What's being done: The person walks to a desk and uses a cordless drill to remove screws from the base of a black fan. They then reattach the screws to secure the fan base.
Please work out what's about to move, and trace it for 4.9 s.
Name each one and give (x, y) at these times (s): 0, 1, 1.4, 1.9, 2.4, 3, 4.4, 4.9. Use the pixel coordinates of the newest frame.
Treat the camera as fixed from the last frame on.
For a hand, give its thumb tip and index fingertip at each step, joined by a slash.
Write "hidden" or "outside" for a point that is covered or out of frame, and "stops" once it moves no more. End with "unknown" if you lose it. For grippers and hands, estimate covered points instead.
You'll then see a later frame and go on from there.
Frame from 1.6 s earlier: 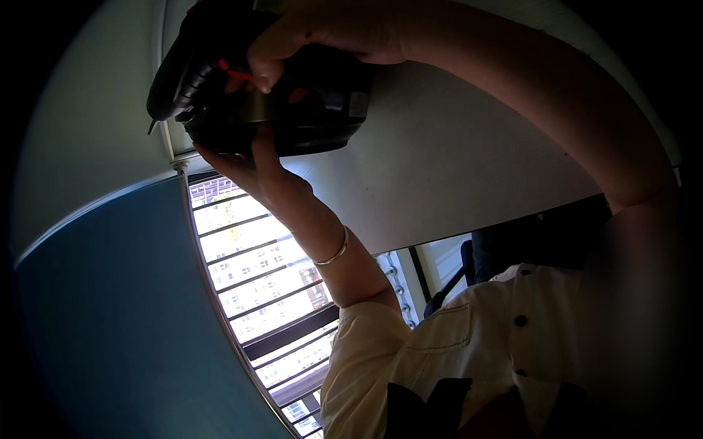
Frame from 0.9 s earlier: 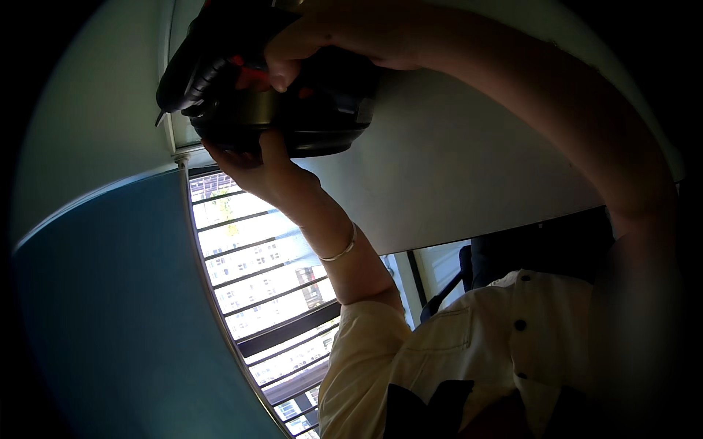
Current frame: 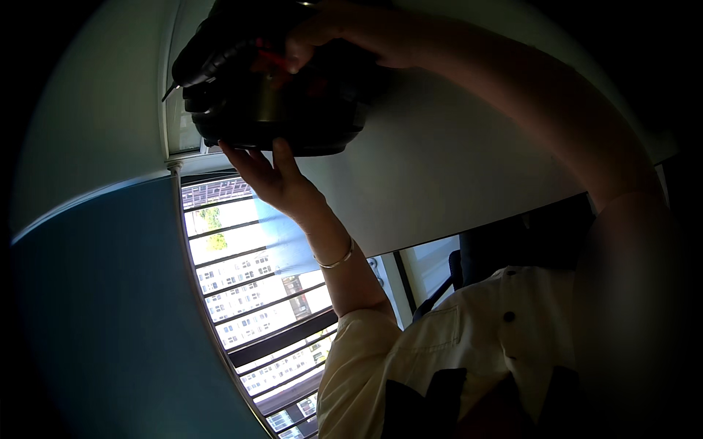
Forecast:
black and red cordless drill: (244, 38) (253, 31) (242, 64) (257, 1) outside outside outside (549, 2)
round black appliance: (280, 88) (287, 92) (290, 61) (280, 68) (298, 62) (328, 41) (329, 53) (332, 60)
left hand: (279, 141)/(223, 143) (274, 152)/(229, 149) (274, 158)/(235, 156) (302, 150)/(257, 144) (331, 143)/(278, 135) (246, 122)/(236, 107) (259, 143)/(247, 142) (499, 143)/(503, 133)
right hand: (290, 62)/(272, 78) (262, 61)/(254, 72) (288, 93)/(269, 78) (304, 25)/(255, 31) outside outside outside outside

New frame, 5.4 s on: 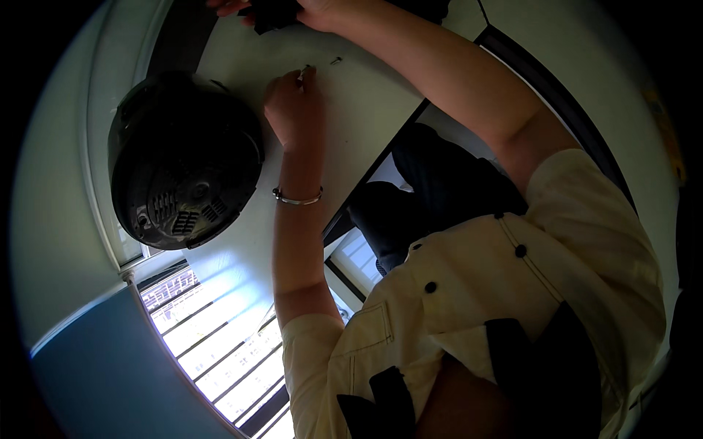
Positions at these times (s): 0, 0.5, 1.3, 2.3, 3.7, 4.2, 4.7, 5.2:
black and red cordless drill: (272, 11) (271, 6) outside (267, 17) (292, 41) stops
small silver screw: (300, 80) (273, 127) (234, 216) hidden hidden (142, 226) stops
left hand: (310, 72)/(304, 77) (312, 74)/(310, 78) (248, 214)/(236, 213) (153, 211)/(148, 215) (146, 216)/(146, 219) (145, 217)/(143, 224) (147, 215)/(136, 223) (145, 215)/(137, 227)
right hand: outside outside outside/(268, 3) (263, 25)/(245, 22) (256, 24)/(238, 26) (257, 27)/(238, 29) stops

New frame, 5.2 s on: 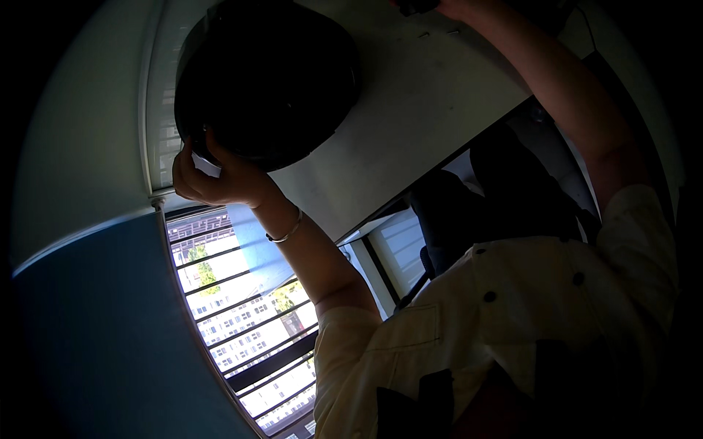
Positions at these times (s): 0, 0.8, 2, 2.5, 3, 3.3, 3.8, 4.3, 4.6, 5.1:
black and red cordless drill: (417, 5) (418, 6) outside outside (372, 56) (345, 59) (338, 150) (365, 164) (372, 124) (381, 89)
round black appliance: (267, 81) (267, 81) (267, 81) (267, 66) (269, 63) (264, 76) (269, 68) stops
small silver screw: (205, 128) hidden (204, 111) stops
left hand: (206, 126)/(193, 138) (212, 130)/(205, 130) (204, 157)/(193, 156) (231, 128)/(211, 135) (239, 119)/(213, 138) (241, 139)/(207, 160) (346, 200)/(353, 148) (378, 186)/(367, 158) (371, 178)/(373, 144) (212, 137)/(187, 142)
right hand: outside outside outside (409, 1)/outside (423, 136)/(392, 101) (401, 139)/(369, 105) (402, 213)/(376, 192) (412, 221)/(398, 204) (419, 195)/(405, 170) (422, 160)/(402, 128)

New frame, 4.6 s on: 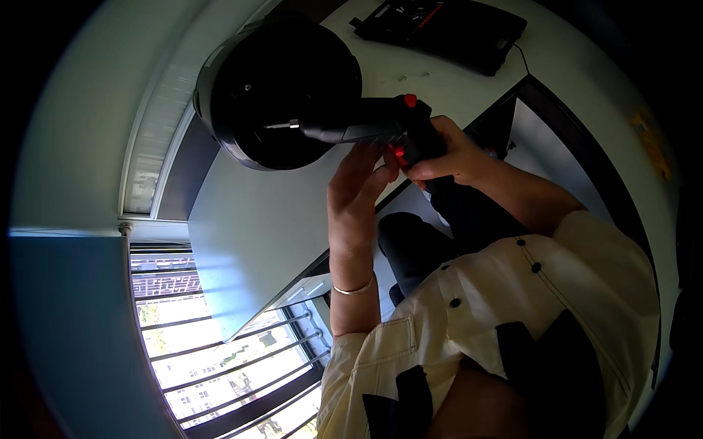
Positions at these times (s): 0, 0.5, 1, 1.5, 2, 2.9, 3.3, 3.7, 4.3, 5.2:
black and red cordless drill: (379, 123) (387, 99) (339, 119) (333, 113) (330, 116) (331, 112) (337, 106) (336, 103) (334, 113) (342, 104)
left hand: (374, 166)/(375, 142) (227, 130)/(198, 134) (250, 120)/(207, 123) (249, 121)/(207, 123) (250, 121)/(208, 123) (252, 120)/(209, 123) stops
right hand: (414, 174)/(401, 160) (414, 150)/(399, 129) (375, 158)/(364, 133) (368, 155)/(357, 131) (367, 152)/(358, 128) (368, 150)/(360, 128) (366, 150)/(364, 132) (361, 153)/(359, 134) (363, 153)/(361, 136) (368, 147)/(362, 131)

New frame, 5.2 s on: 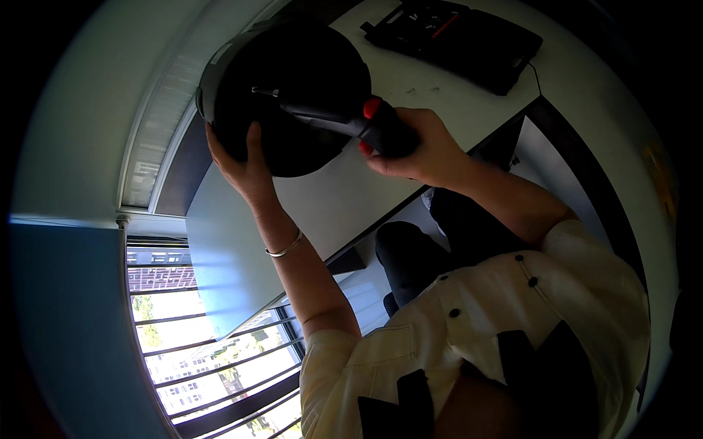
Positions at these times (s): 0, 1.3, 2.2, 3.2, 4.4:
black and red cordless drill: (349, 119) (371, 143) (381, 140) (348, 126) (343, 123)
left hand: (257, 123)/(210, 124) (380, 166)/(381, 154) (399, 175)/(386, 157) (274, 155)/(229, 157) (272, 157)/(229, 157)
right hand: (373, 165)/(368, 147) (403, 194)/(396, 179) (410, 191)/(397, 172) (368, 169)/(369, 148) (369, 163)/(371, 142)

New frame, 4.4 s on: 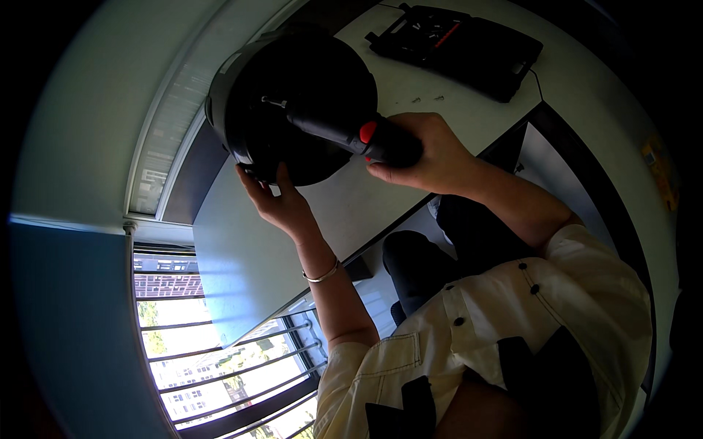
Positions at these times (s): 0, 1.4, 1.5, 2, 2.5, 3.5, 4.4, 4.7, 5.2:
black and red cordless drill: (351, 132) (355, 129) (357, 130) (396, 134) (406, 128) (410, 131) (435, 126) (439, 132) (426, 129)
left hand: (281, 165)/(239, 165) (282, 164)/(239, 164) (283, 165)/(240, 165) (280, 138)/(259, 134) (265, 102)/(259, 103) (263, 100)/(257, 103) (323, 225)/(270, 159) (325, 364)/(294, 270) (248, 340)/(235, 284)
right hand: (377, 172)/(378, 151) (381, 170)/(378, 152) (384, 171)/(380, 152) (412, 181)/(407, 163) (424, 174)/(415, 156) (426, 174)/(417, 156) (445, 168)/(439, 160) (444, 171)/(440, 164) (441, 175)/(431, 159)

